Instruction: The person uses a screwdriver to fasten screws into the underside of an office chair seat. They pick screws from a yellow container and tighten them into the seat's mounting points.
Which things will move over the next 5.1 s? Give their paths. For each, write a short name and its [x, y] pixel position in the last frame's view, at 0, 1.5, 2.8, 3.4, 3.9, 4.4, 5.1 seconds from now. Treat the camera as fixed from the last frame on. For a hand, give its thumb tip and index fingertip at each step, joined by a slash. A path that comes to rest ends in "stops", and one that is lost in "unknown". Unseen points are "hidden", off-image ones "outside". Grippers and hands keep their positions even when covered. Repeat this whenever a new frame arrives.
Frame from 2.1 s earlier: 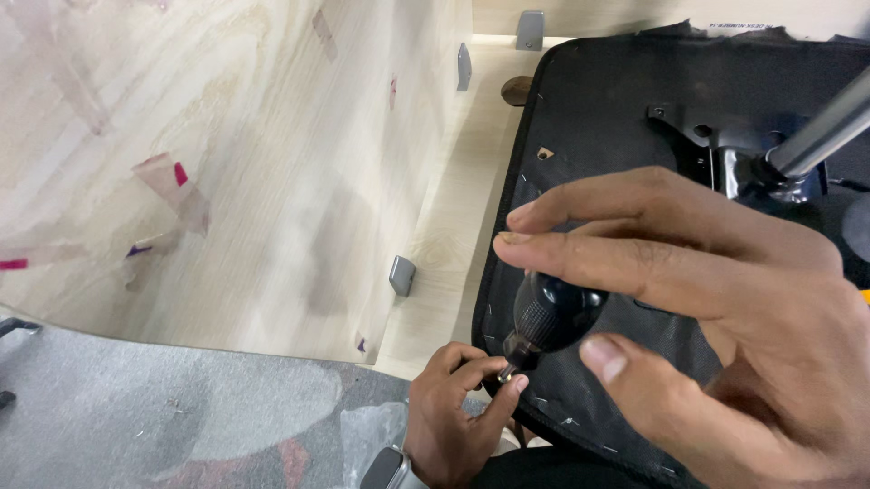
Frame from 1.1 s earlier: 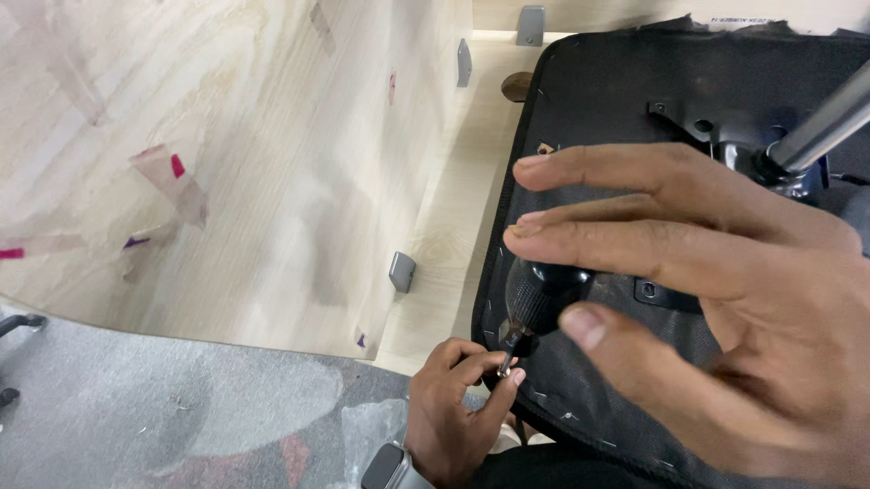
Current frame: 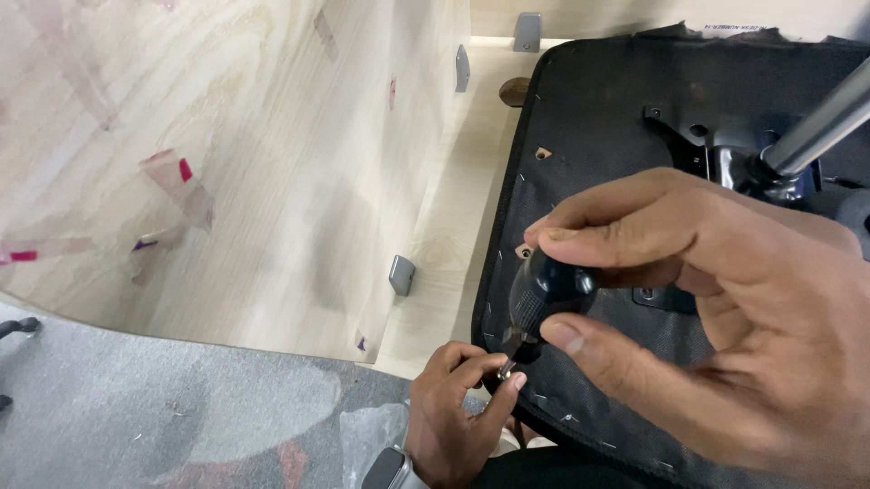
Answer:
right hand: [574, 318]/[569, 238] [576, 332]/[552, 266] [548, 357]/[528, 277] [547, 341]/[529, 260] [573, 301]/[552, 234] [578, 311]/[545, 258] [561, 323]/[561, 254]

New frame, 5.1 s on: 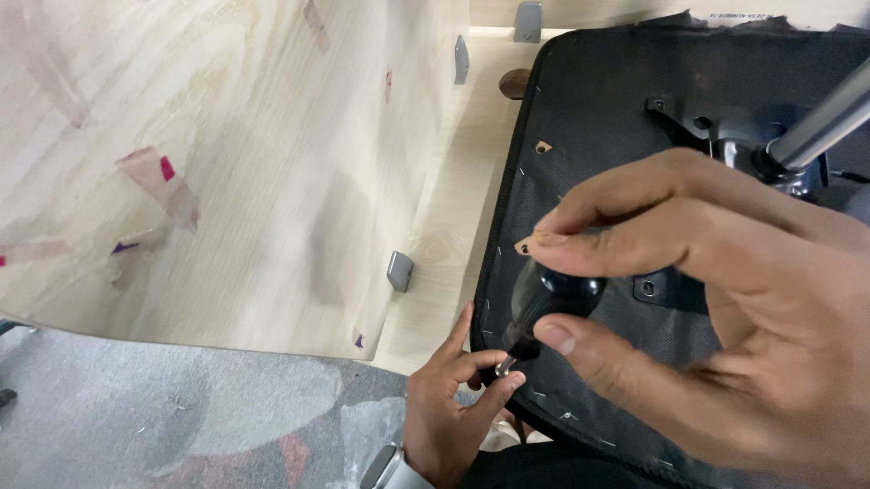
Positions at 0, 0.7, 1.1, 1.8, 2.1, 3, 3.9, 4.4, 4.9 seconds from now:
stubby black screwdriver: [549, 297] [551, 297] [558, 307] [553, 315] [557, 309] [554, 313] [544, 301] stops
right hand: [561, 324]/[561, 254] [563, 319]/[553, 242] [554, 335]/[552, 270] [576, 330]/[544, 265] [555, 342]/[552, 264] [590, 330]/[532, 249] [564, 328]/[536, 259] [585, 328]/[539, 261] [571, 322]/[528, 252]

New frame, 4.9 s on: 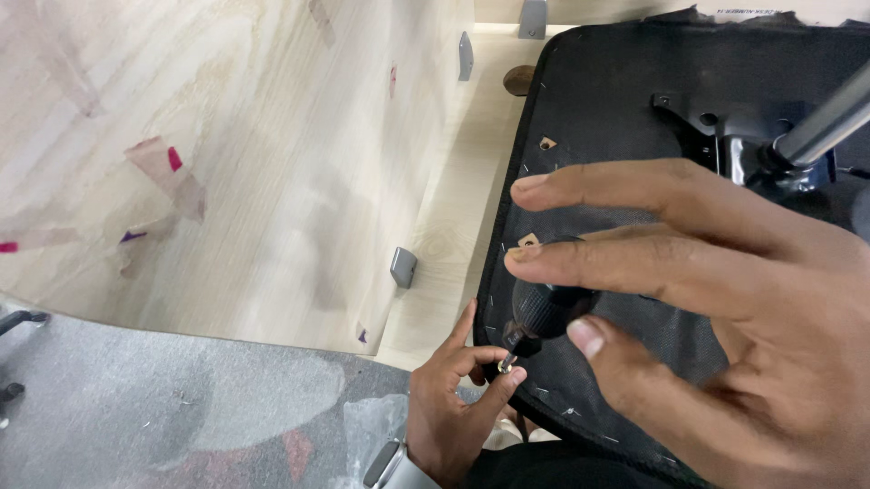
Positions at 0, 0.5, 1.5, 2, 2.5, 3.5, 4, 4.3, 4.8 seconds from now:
stubby black screwdriver: [545, 302] [562, 286] [549, 301] [556, 304] [566, 293] [575, 288] [560, 284] [563, 285] [565, 289]
right hand: [574, 317]/[532, 248] [576, 320]/[566, 237] [579, 318]/[553, 257] [560, 327]/[530, 246] [558, 334]/[577, 259] [556, 307]/[584, 234] [584, 294]/[559, 225] [589, 311]/[555, 217] [563, 322]/[562, 229]

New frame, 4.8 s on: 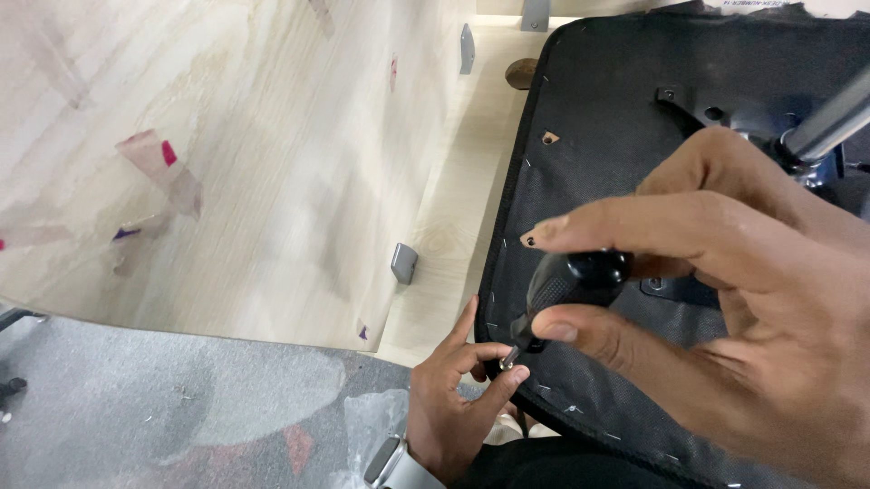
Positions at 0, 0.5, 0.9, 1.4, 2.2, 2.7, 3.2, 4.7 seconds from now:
stubby black screwdriver: [567, 285] [569, 283] [576, 285] [557, 287] [559, 287] [581, 293] [549, 300] [557, 304]
right hand: [564, 320]/[564, 224] [585, 296]/[581, 217] [568, 306]/[596, 223] [583, 298]/[577, 236] [574, 314]/[577, 239] [564, 312]/[610, 228] [586, 317]/[567, 246] [568, 337]/[551, 256]

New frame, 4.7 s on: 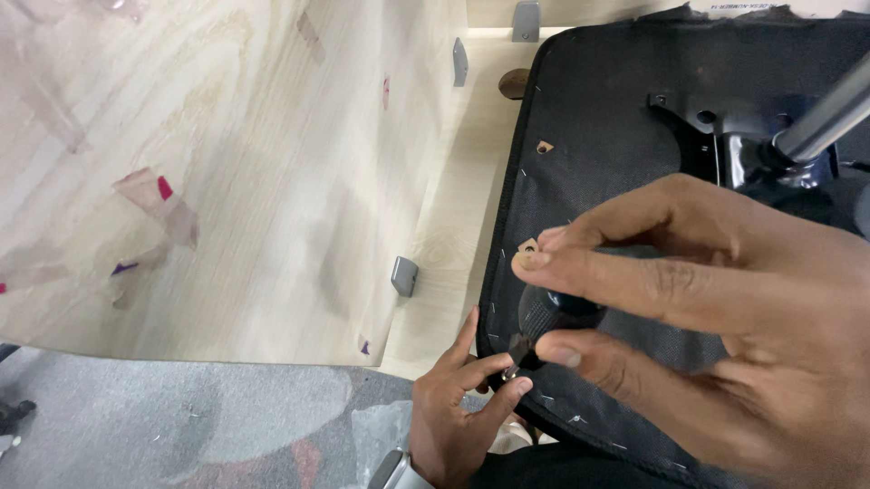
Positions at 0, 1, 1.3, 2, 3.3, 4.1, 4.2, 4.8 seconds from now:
stubby black screwdriver: [552, 314] [544, 308] [553, 308] [560, 309] [546, 310] [553, 304] [552, 295] [556, 302]
right hand: [564, 346]/[545, 267] [592, 321]/[561, 275] [557, 332]/[557, 278] [566, 331]/[564, 274] [594, 314]/[549, 271] [561, 326]/[555, 265] [554, 309]/[551, 264] [575, 327]/[563, 270]

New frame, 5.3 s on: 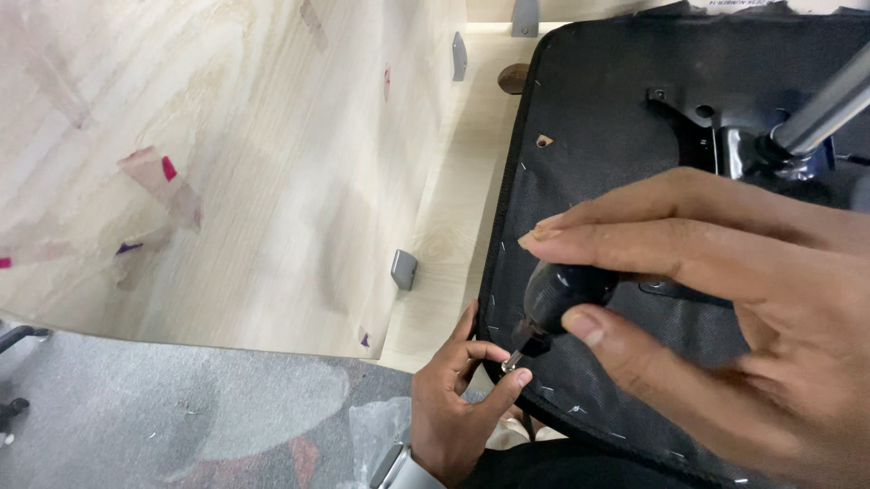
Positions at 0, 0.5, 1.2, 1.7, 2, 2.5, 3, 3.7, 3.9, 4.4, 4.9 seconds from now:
stubby black screwdriver: [560, 295] [564, 310] [582, 295] [567, 313] [596, 296] [582, 306] [583, 307] [564, 304] [558, 311] [559, 295] [559, 298]
right hand: [580, 311]/[561, 247] [593, 312]/[576, 259] [571, 310]/[585, 254] [580, 339]/[563, 263] [576, 323]/[585, 261] [599, 312]/[578, 249] [559, 328]/[564, 279] [586, 331]/[554, 254] [548, 342]/[559, 265] [590, 318]/[578, 250] [606, 307]/[578, 264]

